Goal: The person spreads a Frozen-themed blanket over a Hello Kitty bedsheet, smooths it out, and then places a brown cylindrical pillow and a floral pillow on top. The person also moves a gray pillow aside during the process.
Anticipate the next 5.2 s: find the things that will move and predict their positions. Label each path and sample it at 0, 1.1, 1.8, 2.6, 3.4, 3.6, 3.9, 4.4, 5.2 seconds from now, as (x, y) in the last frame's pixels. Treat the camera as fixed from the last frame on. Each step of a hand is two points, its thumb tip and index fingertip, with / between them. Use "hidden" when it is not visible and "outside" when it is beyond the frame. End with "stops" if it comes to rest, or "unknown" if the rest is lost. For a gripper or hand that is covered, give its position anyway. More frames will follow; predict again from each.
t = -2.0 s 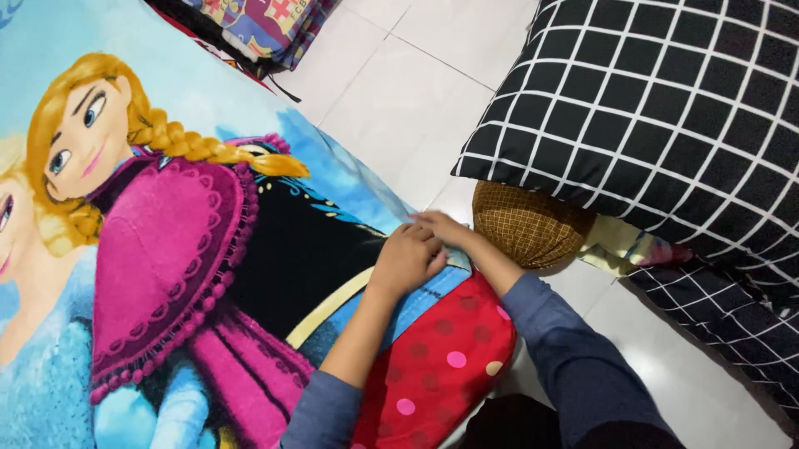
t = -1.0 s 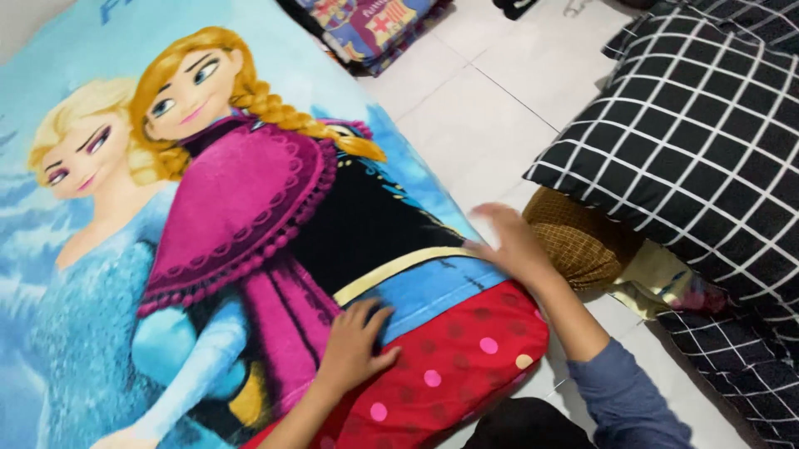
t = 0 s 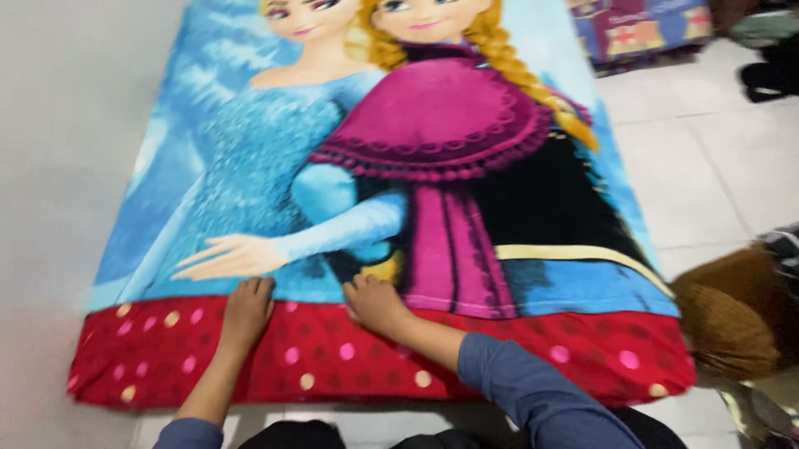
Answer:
Frozen-themed blue blanket: (375, 106) (324, 115) (320, 109) (346, 196) stops
mattress with red polka-dot sheet: (375, 137) (375, 137) (375, 137) (375, 137) (375, 137) (375, 137) (375, 137) (375, 137) (381, 187)
left hand: (275, 303)/(277, 284) (122, 326)/(127, 312) (253, 272)/(233, 248) (378, 223)/(365, 199) (396, 232)/(386, 206) (402, 243)/(391, 216) (382, 309)/(378, 276) (365, 360)/(358, 322) (293, 420)/(291, 384)
right hand: (354, 308)/(358, 292) (289, 316)/(274, 302) (516, 224)/(543, 198) (512, 206)/(526, 180) (441, 216)/(462, 186) (449, 221)/(465, 193) (419, 301)/(418, 272) (427, 416)/(425, 348) (470, 396)/(466, 362)

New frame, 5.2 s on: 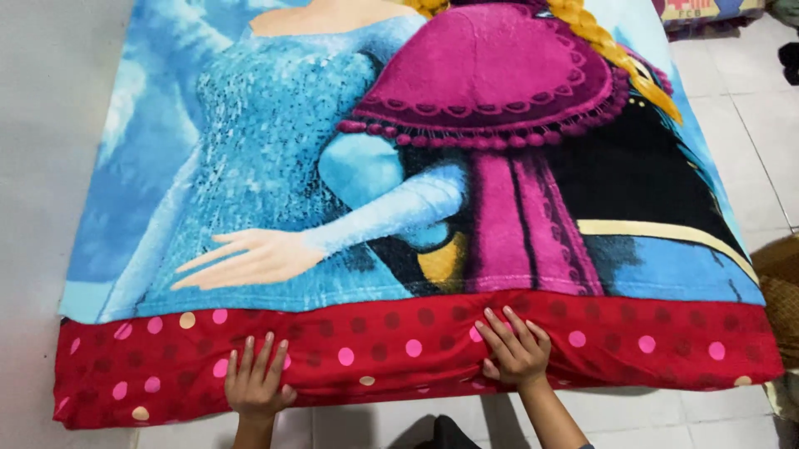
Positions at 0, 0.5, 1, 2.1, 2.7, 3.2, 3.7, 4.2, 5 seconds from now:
mattress with red polka-dot sheet: (396, 125) (380, 137) (406, 150) (380, 128) (410, 33) stops
left hand: (285, 374)/(282, 337) (214, 375)/(174, 384) (165, 368)/(170, 377) (303, 332)/(295, 313) (345, 385)/(338, 292) (313, 318)/(310, 284) (188, 239)/(183, 141) (453, 12)/outside unknown
right hand: (482, 351)/(478, 317) (617, 324)/(644, 320) (756, 346)/(746, 352) (575, 280)/(607, 266) (504, 396)/(482, 328) (474, 335)/(475, 303) unknown

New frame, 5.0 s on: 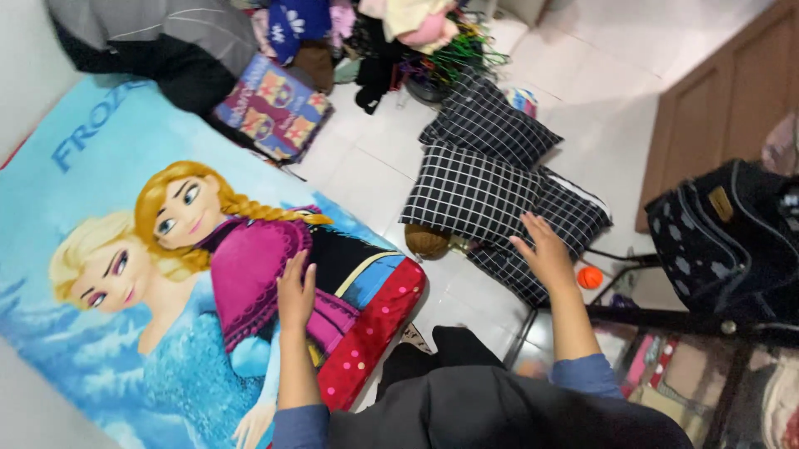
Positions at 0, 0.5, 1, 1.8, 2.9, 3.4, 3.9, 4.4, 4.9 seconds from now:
brown cylindrical pillow: (427, 239) (427, 239) (427, 239) (455, 228) (434, 162) (401, 94) (349, 0) (346, 3) outside
left hand: (313, 268)/(304, 251) (421, 222)/(418, 213) (435, 221)/(432, 215) (457, 218)/(448, 216) (400, 112)/(404, 115) (349, 23)/(355, 14) outside (260, 3)/(261, 10) (326, 37)/(293, 27)
right hand: (512, 239)/(524, 215) (504, 218)/(509, 204) (468, 230)/(471, 224) (465, 223)/(462, 229) (481, 171)/(485, 125) (416, 129)/(416, 101) (397, 1)/outside outside outside

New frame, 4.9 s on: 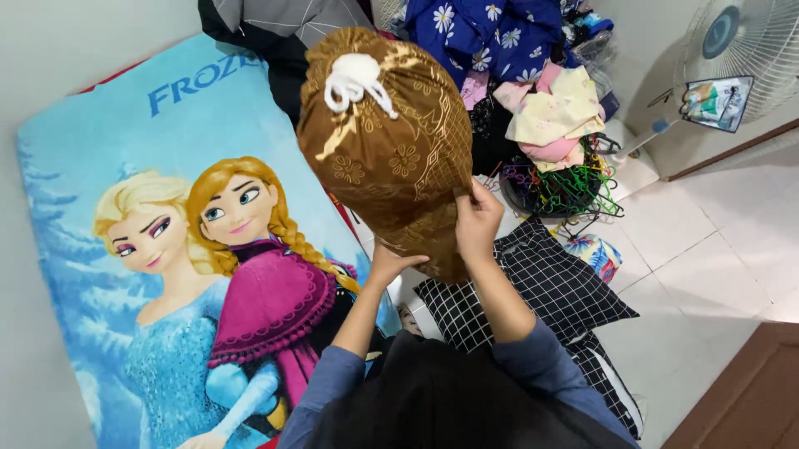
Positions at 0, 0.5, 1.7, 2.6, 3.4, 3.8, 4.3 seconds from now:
brown cylindrical pillow: (399, 162) (388, 119) (272, 154) (188, 140) (154, 108) (124, 99) (120, 91)
left hand: (426, 255)/(396, 216) (353, 204)/(347, 190) (241, 175)/(235, 164) (157, 128)/(149, 113) (119, 74)/(110, 56) (77, 46)/(69, 36) (66, 42)/(58, 28)
right hand: (455, 186)/(454, 171) (453, 130)/(460, 111) (357, 117)/(329, 61) (268, 71)/(242, 25) (234, 18)/outside (207, 1)/outside outside

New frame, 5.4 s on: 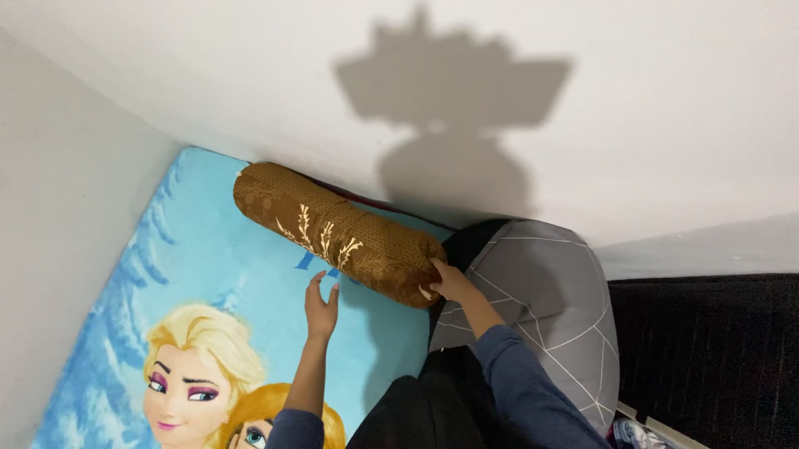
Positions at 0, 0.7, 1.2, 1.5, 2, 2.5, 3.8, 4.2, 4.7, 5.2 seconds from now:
brown cylindrical pillow: (340, 232) (343, 233) (357, 257) stops
gray and black pillow: (531, 318) (543, 321) (560, 329) (560, 349) (593, 431) (555, 379) (629, 323) (650, 346) (644, 327) (644, 327)
left hand: (337, 285)/(324, 272) (426, 309)/(419, 288) (482, 330)/(467, 286) (545, 382)/(512, 313) (668, 358)/(662, 298) (581, 343)/(566, 316) (587, 331)/(538, 284) (646, 393)/(638, 345) outside/(655, 440) outside
right hand: (427, 282)/(430, 255) (502, 288)/(496, 279) (669, 356)/(679, 338) (676, 413)/(693, 389) outside outside (728, 437)/(718, 420) outside outside outside

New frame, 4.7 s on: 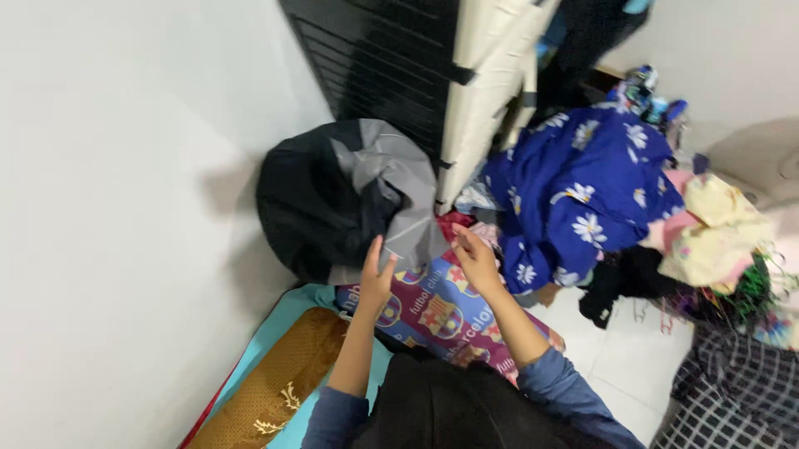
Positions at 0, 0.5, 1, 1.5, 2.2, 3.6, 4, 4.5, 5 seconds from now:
colorful floral pillow: (777, 327) (777, 327) (777, 327) (777, 327) (777, 327) (777, 327) (777, 327) (652, 405) (690, 408)
left hand: (392, 256)/(377, 237) (509, 270)/(506, 250) (674, 348)/(678, 331) (778, 381)/(785, 371) outside (769, 416)/(761, 405) (717, 393)/(714, 380) (676, 419)/(656, 390) (719, 423)/(703, 422)
right hand: (455, 247)/(456, 226) (601, 317)/(608, 299) outside outside outside outside outside outside outside

